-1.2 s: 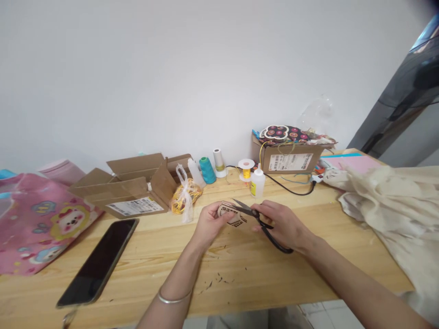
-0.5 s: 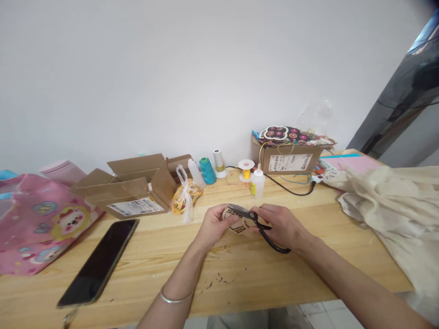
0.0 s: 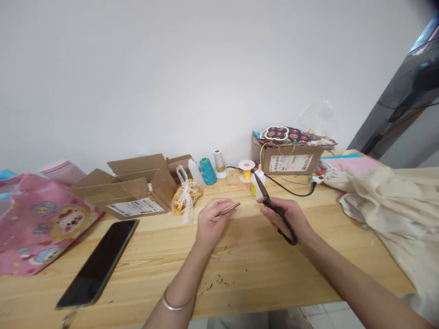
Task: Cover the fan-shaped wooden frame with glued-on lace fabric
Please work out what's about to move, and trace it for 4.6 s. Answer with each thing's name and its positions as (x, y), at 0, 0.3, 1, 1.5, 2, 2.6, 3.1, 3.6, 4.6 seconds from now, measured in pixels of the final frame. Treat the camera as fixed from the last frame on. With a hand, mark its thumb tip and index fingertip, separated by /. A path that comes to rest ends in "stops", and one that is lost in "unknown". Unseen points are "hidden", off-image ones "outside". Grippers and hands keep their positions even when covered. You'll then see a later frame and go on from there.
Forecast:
black scissors: (271, 206) (262, 207) (260, 210) (270, 202) (264, 213) (257, 221) (257, 220) (257, 216) (262, 213)
fan-shaped wooden frame with cream fabric: (228, 209) (239, 211) (236, 214) (236, 207) (220, 203) (218, 203) (219, 204) (219, 202) (225, 204)
left hand: (232, 210)/(236, 204) (241, 218)/(254, 214) (241, 219)/(236, 200) (238, 214)/(236, 196) (222, 206)/(214, 187) (223, 205)/(216, 190) (224, 206)/(218, 191) (224, 203)/(219, 191) (231, 206)/(226, 194)
right hand: (259, 208)/(257, 205) (249, 215)/(248, 204) (249, 216)/(246, 207) (254, 204)/(258, 194) (255, 221)/(253, 204) (248, 221)/(250, 215) (249, 219)/(252, 214) (249, 222)/(246, 204) (251, 211)/(252, 209)

